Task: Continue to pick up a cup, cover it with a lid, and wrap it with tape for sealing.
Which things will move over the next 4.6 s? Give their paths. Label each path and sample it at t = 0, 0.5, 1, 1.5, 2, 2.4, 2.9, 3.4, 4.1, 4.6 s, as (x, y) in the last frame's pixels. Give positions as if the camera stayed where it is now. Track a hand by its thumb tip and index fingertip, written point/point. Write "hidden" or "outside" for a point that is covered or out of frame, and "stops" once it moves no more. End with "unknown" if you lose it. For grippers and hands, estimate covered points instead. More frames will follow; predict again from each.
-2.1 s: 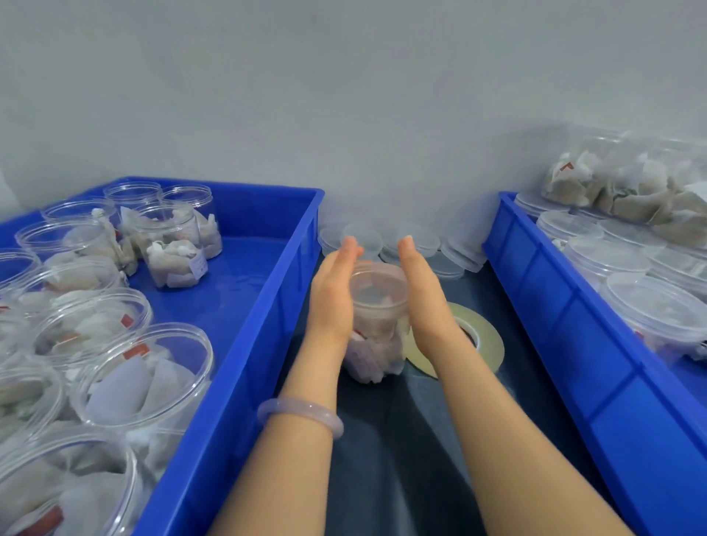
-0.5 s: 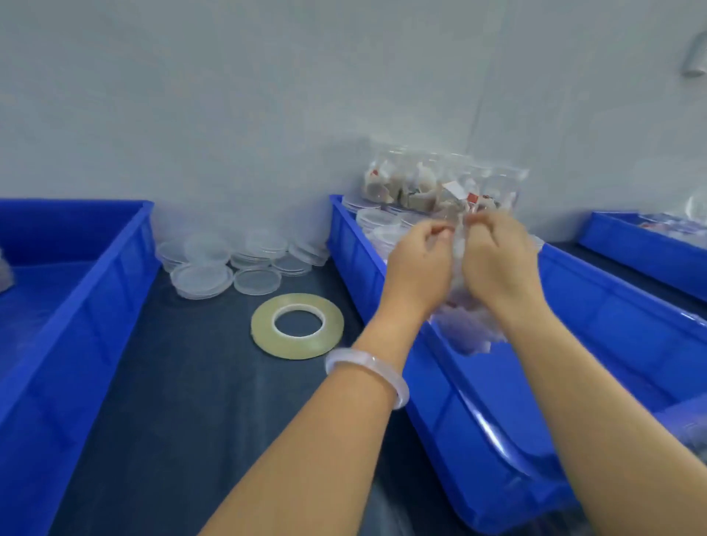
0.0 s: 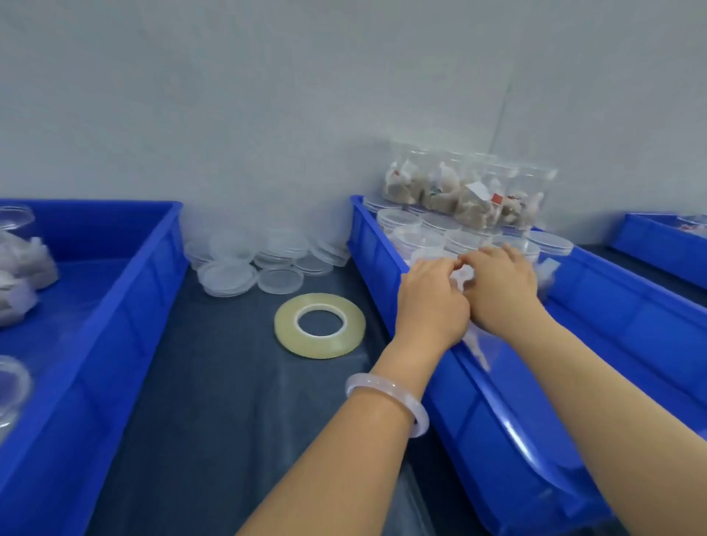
clear lidded cup of tea bags: (471, 323) (467, 318) (463, 313) (460, 309) stops
clear cup of tea bags with red tags: hidden hidden outside (101, 334) (219, 332) (216, 329) (218, 342) (215, 342) (219, 343) (233, 342)
translucent round plastic lid: (281, 280) (281, 280) (281, 280) (278, 279) (275, 279) (285, 248) (205, 292) (204, 294) (216, 301) (219, 298)
left hand: (451, 281)/(464, 264) outside/(6, 243) outside (253, 254)/(215, 238) (203, 286)/(195, 267) (175, 299)/(178, 273) (163, 298)/(202, 290) (154, 309)/(200, 307) (168, 310)/(204, 317) (198, 307)/(214, 295)
right hand: (463, 276)/(460, 265) outside outside (204, 340)/(228, 308) (271, 298)/(283, 275) (296, 233)/(281, 243) (141, 309)/(181, 274) (151, 325)/(153, 289) (198, 337)/(207, 301) (156, 324)/(172, 280)

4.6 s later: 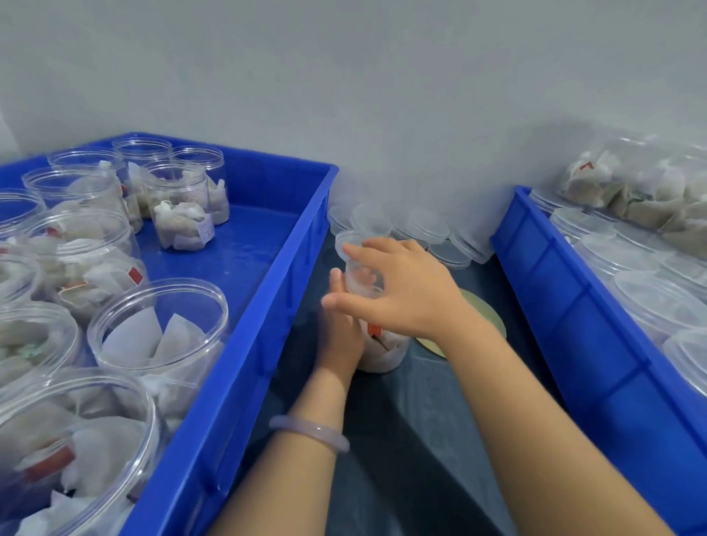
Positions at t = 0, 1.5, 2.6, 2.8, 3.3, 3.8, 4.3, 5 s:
clear cup of tea bags with red tags: (381, 320) (373, 283) stops
roll of clear yellowish tape: (461, 323) (447, 327) (452, 327) (454, 331) (470, 333) (454, 295) (451, 283) (450, 289)
translucent round plastic lid: (379, 272) (378, 250) stops
left hand: (352, 274)/(368, 267) (421, 329)/(422, 318) (421, 337)/(420, 350) (422, 335)/(412, 340) (421, 329)/(413, 333) (427, 296)/(382, 249) (420, 288)/(363, 235) (396, 271)/(363, 241)
right hand: (326, 285)/(339, 243) (439, 340)/(449, 352) (428, 342)/(441, 342) (427, 339)/(440, 328) (421, 328)/(419, 283) (413, 300)/(410, 301) (400, 279)/(397, 282) (391, 276)/(413, 271)

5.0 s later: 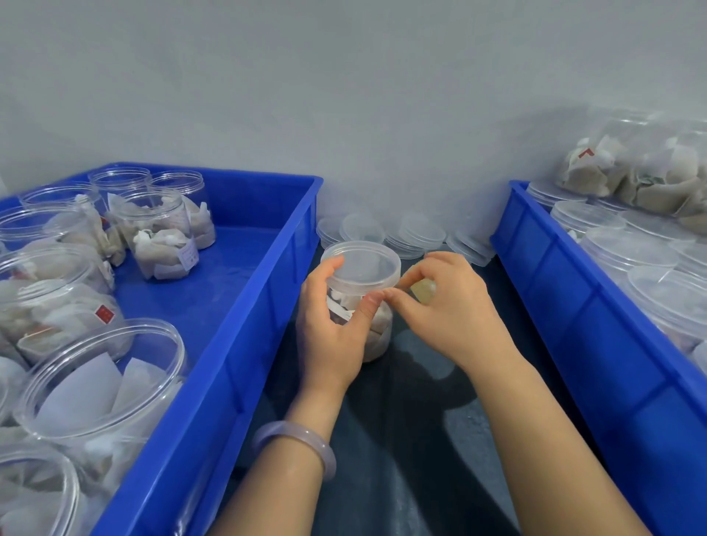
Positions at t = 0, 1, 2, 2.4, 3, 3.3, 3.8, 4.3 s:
clear cup of tea bags with red tags: (360, 304) (379, 330) (389, 364) (386, 354) (382, 362) (384, 352) (376, 353) (378, 355)
roll of clear yellowish tape: (442, 304) (473, 335) (502, 360) (510, 364) (491, 357) (501, 360) (504, 365) (486, 363)
translucent round plastic lid: (360, 265) (371, 277) (393, 296) (389, 292) (383, 296) (392, 290) (380, 291) (382, 293)
left hand: (380, 289)/(343, 258) (391, 299)/(353, 268) (405, 314)/(381, 267) (405, 304)/(379, 263) (397, 314)/(381, 273) (417, 297)/(370, 250) (393, 297)/(371, 256) (402, 303)/(374, 258)
right hand: (375, 294)/(400, 287) (387, 299)/(408, 271) (423, 319)/(408, 304) (415, 328)/(408, 310) (414, 314)/(398, 293) (414, 299)/(408, 300) (402, 325)/(400, 305) (409, 325)/(398, 301)

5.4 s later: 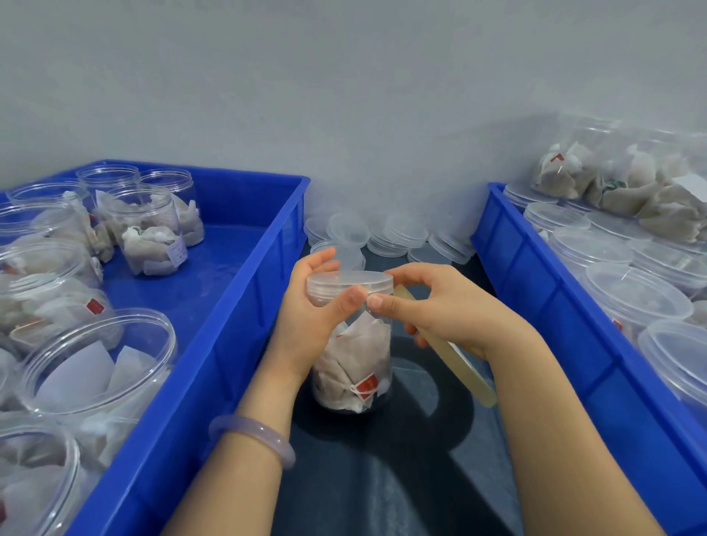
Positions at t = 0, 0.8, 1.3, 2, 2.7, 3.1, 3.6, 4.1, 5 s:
clear cup of tea bags with red tags: (351, 344) (357, 344) (364, 351) (367, 338) (370, 345) (357, 327) (352, 315) stops
roll of clear yellowish tape: (444, 345) (458, 337) (470, 350) (465, 360) (489, 328) (466, 358) stops
translucent round plastic lid: (349, 285) (357, 284) (373, 295) hidden hidden hidden (353, 276) stops
left hand: (379, 287)/(340, 249) (396, 302)/(355, 261) (387, 325)/(389, 282) (396, 331)/(397, 286) (391, 320)/(396, 293) (403, 326)/(395, 284) (314, 256)/(341, 264) (301, 270)/(339, 267) (300, 274)/(335, 277)
right hand: (360, 298)/(367, 280) (370, 298)/(380, 284) (381, 336)/(377, 285) (383, 338)/(431, 293) (410, 324)/(439, 284) (387, 358)/(427, 338) (371, 303)/(382, 264) (374, 308)/(377, 296) (391, 291)/(387, 293)

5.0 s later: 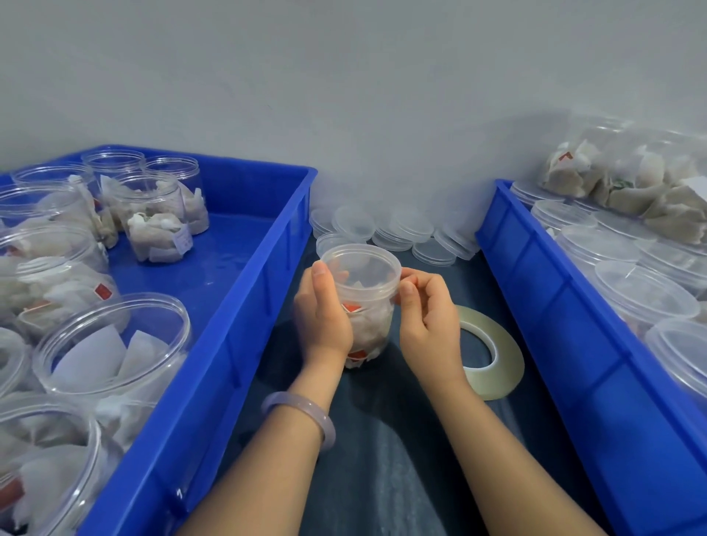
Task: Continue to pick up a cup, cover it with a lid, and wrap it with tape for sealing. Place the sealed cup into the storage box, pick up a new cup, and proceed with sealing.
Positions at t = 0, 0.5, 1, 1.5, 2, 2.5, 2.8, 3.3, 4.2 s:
clear cup of tea bags with red tags: (361, 308) (365, 311) (365, 314) (367, 314) (374, 320) outside outside outside hidden
clear cup of tea bags with white label: (155, 220) (155, 220) (155, 220) (155, 220) (155, 220) (155, 220) (155, 220) (155, 220) (147, 201)
translucent round plastic lid: (360, 270) (363, 274) (363, 275) (372, 273) (378, 275) outside outside outside hidden
left hand: (312, 264)/(344, 268) (312, 265)/(354, 268) (321, 266)/(363, 274) (350, 207)/(367, 230) (352, 242)/(368, 234) outside outside outside (166, 226)/(157, 213)
right hand: (400, 283)/(397, 285) (379, 301)/(394, 259) (401, 227)/(375, 252) (398, 251)/(386, 252) (403, 268)/(386, 250) outside outside outside (212, 251)/(218, 239)

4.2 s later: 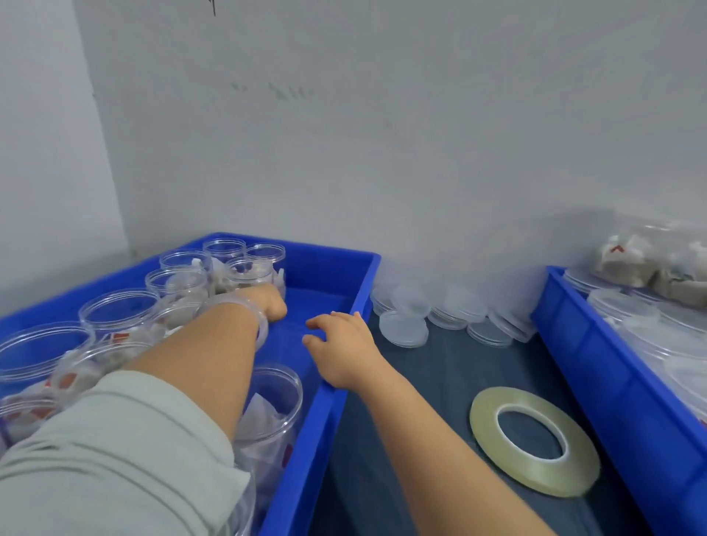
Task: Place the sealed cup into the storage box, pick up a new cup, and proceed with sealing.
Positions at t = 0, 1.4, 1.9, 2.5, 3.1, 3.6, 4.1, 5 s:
clear cup of tea bags with white label: (251, 282) (456, 368) (454, 365) (456, 369) (448, 369) (445, 369) (450, 377) (443, 386)
translucent round plastic lid: (403, 327) hidden (376, 357) (463, 305) (445, 326) (444, 330) (446, 328) (438, 336)
left hand: (267, 304)/(258, 292) (510, 311)/(483, 342) (406, 345)/(405, 350) (435, 292)/(455, 299) (414, 303)/(437, 316) (401, 330)/(441, 339) (412, 336)/(446, 337) (404, 338)/(436, 352)
right hand: (308, 328)/(309, 317) (422, 384)/(479, 362) (424, 393)/(487, 353) (424, 392)/(483, 352) (417, 330)/(443, 293) (412, 339)/(435, 310) (410, 330)/(425, 312) (402, 341)/(407, 312)

